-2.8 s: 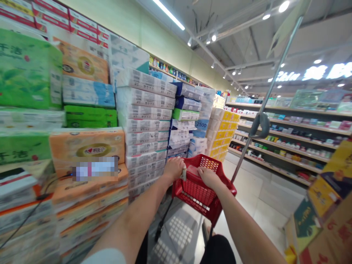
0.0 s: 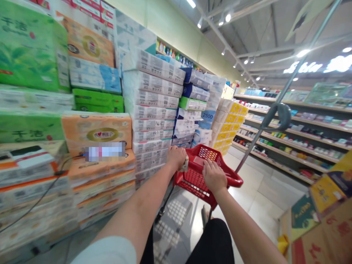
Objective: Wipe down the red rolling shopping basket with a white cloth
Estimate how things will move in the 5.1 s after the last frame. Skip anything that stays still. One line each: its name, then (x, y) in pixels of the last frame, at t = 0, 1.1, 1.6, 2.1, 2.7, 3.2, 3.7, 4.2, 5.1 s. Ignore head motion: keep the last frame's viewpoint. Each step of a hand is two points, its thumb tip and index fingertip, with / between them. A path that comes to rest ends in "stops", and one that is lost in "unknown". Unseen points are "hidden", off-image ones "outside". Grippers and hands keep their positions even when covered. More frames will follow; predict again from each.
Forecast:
white cloth: (185, 163) hidden hidden hidden hidden (191, 173) hidden hidden (191, 171)
left hand: (184, 152)/(182, 155) (191, 156)/(189, 159) (192, 157)/(190, 160) stops

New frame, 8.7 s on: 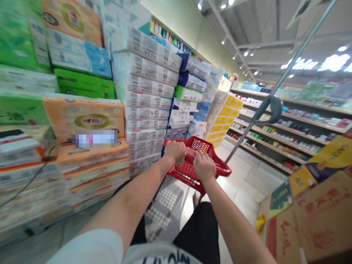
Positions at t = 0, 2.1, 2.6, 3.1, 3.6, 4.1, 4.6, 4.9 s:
white cloth: (181, 160) hidden (196, 155) hidden hidden hidden hidden hidden
right hand: (197, 157)/(196, 152) (194, 150)/(191, 146) (197, 151)/(197, 147) (191, 154)/(195, 155) (190, 154)/(193, 150) (190, 151)/(192, 151) (190, 155)/(191, 150) (189, 151)/(191, 150)

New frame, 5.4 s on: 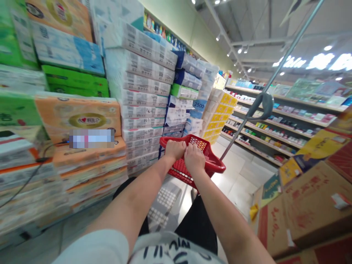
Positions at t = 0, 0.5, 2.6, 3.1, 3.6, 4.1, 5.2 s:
red rolling shopping basket: (191, 159) (189, 160) (185, 164) (183, 163) (180, 164) (182, 163) (190, 154)
white cloth: hidden hidden (195, 156) (192, 158) (189, 160) (185, 162) (186, 156)
left hand: (185, 144)/(182, 147) (184, 145)/(181, 148) (177, 143)/(175, 145) (177, 146)/(176, 147) (174, 143)/(172, 146) (172, 144)/(172, 145) (176, 148)/(182, 148)
right hand: (187, 148)/(190, 144) (186, 151)/(189, 144) (194, 151)/(196, 156) (186, 151)/(190, 156) unknown

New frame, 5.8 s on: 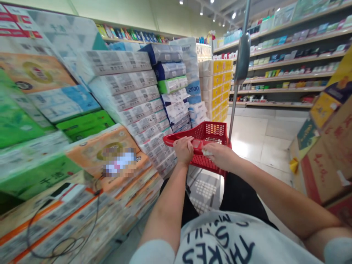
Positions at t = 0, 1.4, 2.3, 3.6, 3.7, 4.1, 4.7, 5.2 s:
white cloth: (208, 152) (207, 153) (208, 150) (224, 144) (222, 150) (212, 149) (218, 149) (220, 157)
left hand: (189, 142)/(194, 140) (189, 142)/(194, 140) (190, 142)/(194, 138) (207, 148)/(208, 151) (205, 150)/(206, 153) stops
right hand: (207, 155)/(202, 149) (203, 150)/(208, 149) (206, 151)/(210, 148) (225, 151)/(223, 140) (225, 154)/(221, 141) (211, 147)/(209, 147) (215, 149)/(215, 152) (216, 153)/(213, 153)

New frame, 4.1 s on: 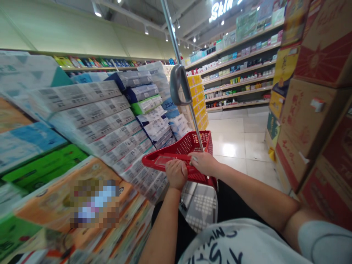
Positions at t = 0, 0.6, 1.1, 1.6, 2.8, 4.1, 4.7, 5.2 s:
white cloth: (193, 161) (197, 159) (200, 167) (200, 166) (194, 164) (196, 170) (189, 166) (189, 164)
right hand: (190, 159)/(190, 160) (195, 161)/(196, 163) (195, 165)/(194, 165) (199, 165)/(195, 164) (190, 160)/(197, 164) (190, 166)/(190, 167) (186, 165)/(192, 169) (186, 164)/(192, 167)

